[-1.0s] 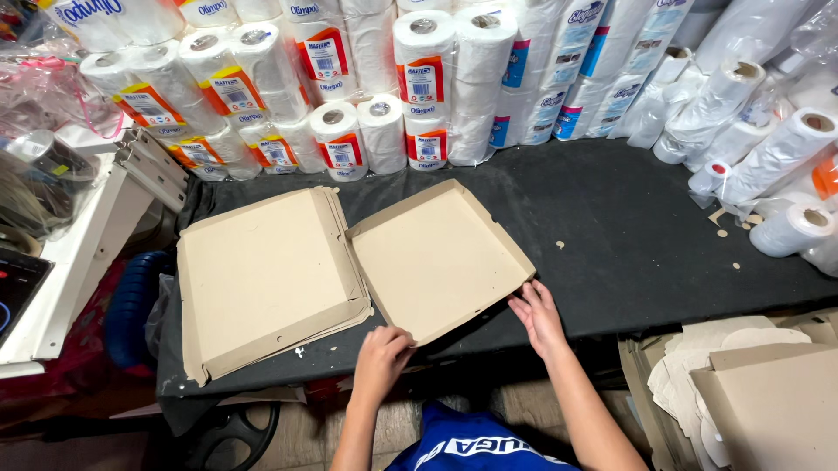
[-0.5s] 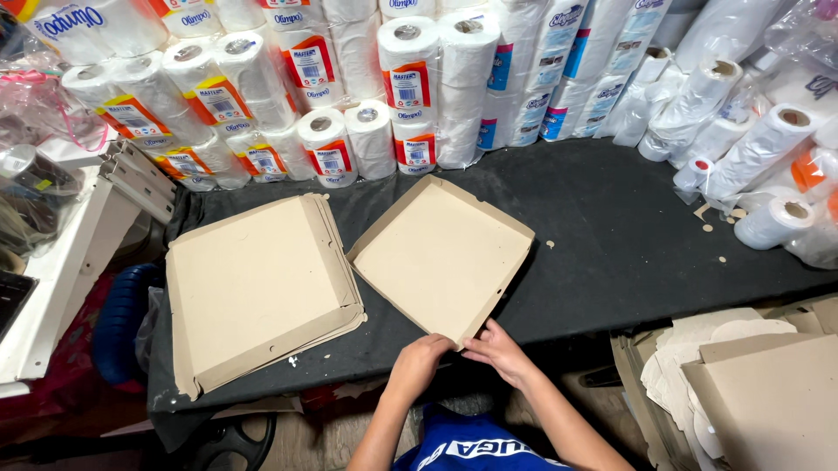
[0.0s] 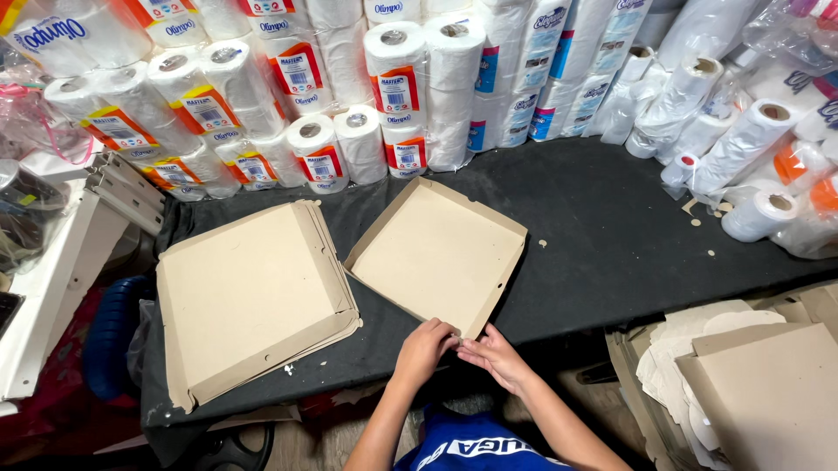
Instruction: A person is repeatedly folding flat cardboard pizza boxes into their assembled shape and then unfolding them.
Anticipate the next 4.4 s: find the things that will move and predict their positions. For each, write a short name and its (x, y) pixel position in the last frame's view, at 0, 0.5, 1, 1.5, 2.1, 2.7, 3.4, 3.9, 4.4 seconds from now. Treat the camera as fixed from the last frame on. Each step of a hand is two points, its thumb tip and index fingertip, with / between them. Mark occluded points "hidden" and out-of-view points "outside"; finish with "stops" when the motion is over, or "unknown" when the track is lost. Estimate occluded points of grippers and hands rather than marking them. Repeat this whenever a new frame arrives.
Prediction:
folded cardboard pizza box tray: (437, 258) (437, 258) (439, 256) (439, 258) (440, 255) (440, 251) (437, 253) (421, 251) (433, 248)
left hand: (457, 340)/(454, 338) (464, 337)/(458, 333) (459, 336)/(463, 335) (457, 332)/(464, 330) (456, 338)/(471, 331) (452, 338)/(469, 319) (374, 337)/(385, 311) (413, 340)/(423, 342) (461, 332)/(465, 331)
right hand: (464, 343)/(464, 322) (471, 340)/(467, 323) (472, 338)/(468, 325) (475, 337)/(469, 320) (476, 334)/(474, 319) (469, 325)/(472, 319) (515, 297)/(509, 292) (509, 272)/(519, 260) (463, 327)/(471, 306)

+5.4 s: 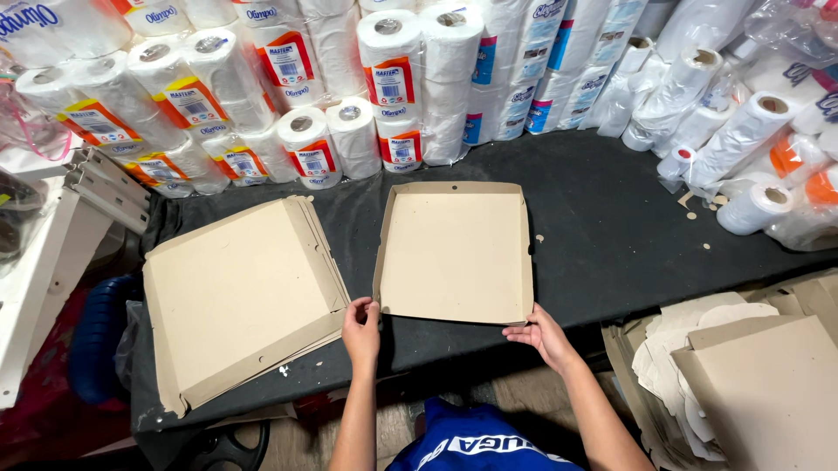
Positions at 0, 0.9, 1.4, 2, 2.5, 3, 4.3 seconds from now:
folded cardboard pizza box tray: (454, 253) (543, 221) (571, 196) (569, 187) stops
flat cardboard pizza box blank: (244, 301) (244, 301) (244, 301) (244, 301) (244, 301) (244, 301) (228, 288)
left hand: (372, 305)/(370, 299) (445, 287)/(437, 265) (463, 300)/(460, 275) (453, 307)/(451, 283) (357, 327)/(350, 312) (243, 371)/(216, 369) (175, 375)/(170, 378)
right hand: (527, 315)/(517, 298) (580, 299)/(576, 284) (566, 259)/(589, 258) (543, 261)/(554, 259) (444, 287)/(445, 279) (354, 315)/(349, 299) (310, 314)/(305, 289)

